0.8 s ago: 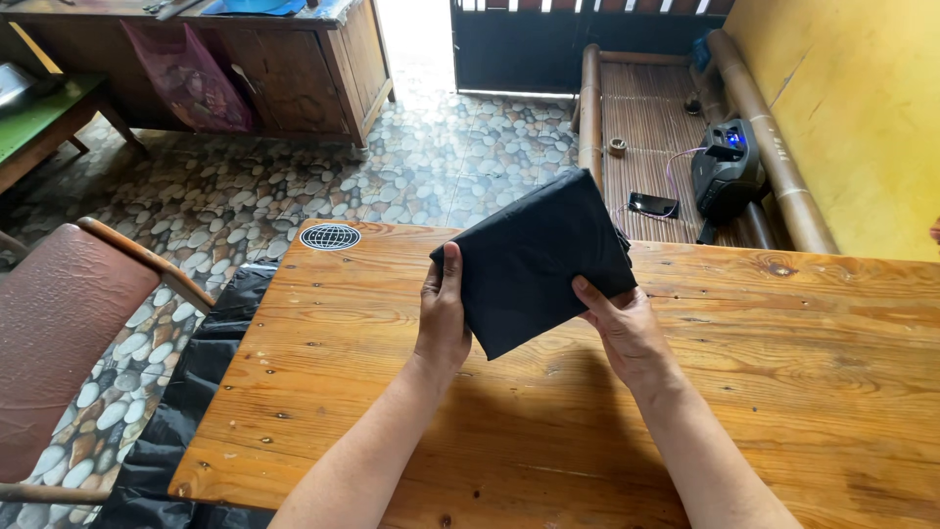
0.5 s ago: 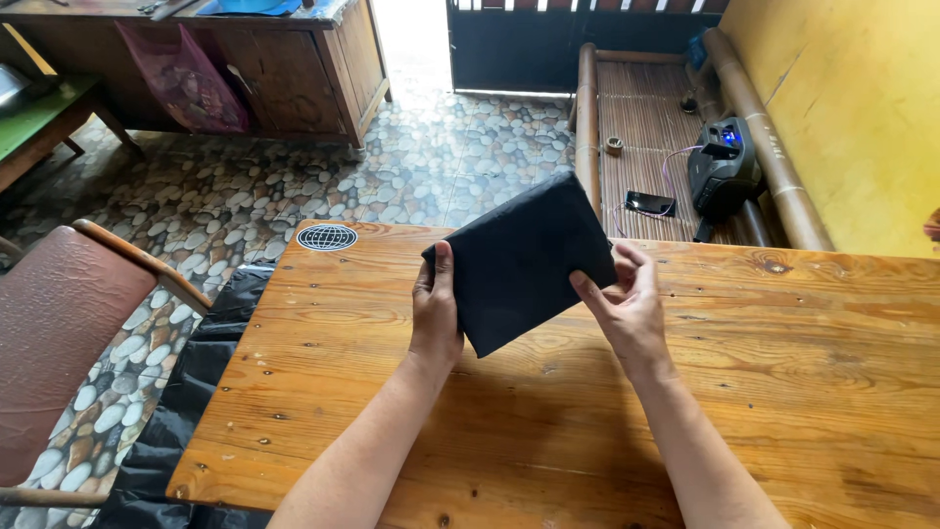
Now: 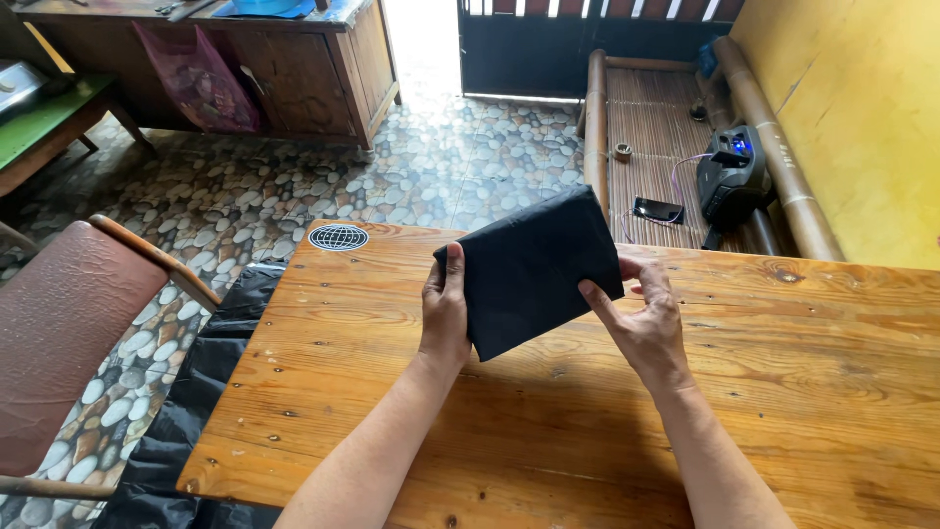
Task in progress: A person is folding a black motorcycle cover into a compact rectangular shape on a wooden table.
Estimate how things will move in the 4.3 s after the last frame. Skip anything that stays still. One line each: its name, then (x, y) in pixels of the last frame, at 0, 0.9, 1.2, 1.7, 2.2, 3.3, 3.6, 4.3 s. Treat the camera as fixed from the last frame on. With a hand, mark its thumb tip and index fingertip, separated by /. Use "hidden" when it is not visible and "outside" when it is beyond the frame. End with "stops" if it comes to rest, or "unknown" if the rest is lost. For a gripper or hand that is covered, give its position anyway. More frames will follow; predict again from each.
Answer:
folded black motorcycle cover: (532, 272) (543, 284) (556, 300) (562, 314) (587, 348) stops
left hand: (457, 238)/(470, 256) (475, 243)/(481, 267) (491, 254)/(494, 279) (507, 256)/(510, 282) (555, 282)/(551, 304) (581, 328)/(539, 279) (541, 292)/(508, 265) (544, 285)/(538, 299)
right hand: (582, 288)/(614, 260) (600, 275)/(607, 273) (629, 268)/(637, 261) (630, 259)/(639, 268) (556, 307)/(568, 269) (547, 300)/(566, 291) (554, 290)/(571, 286) (553, 290)/(571, 287)

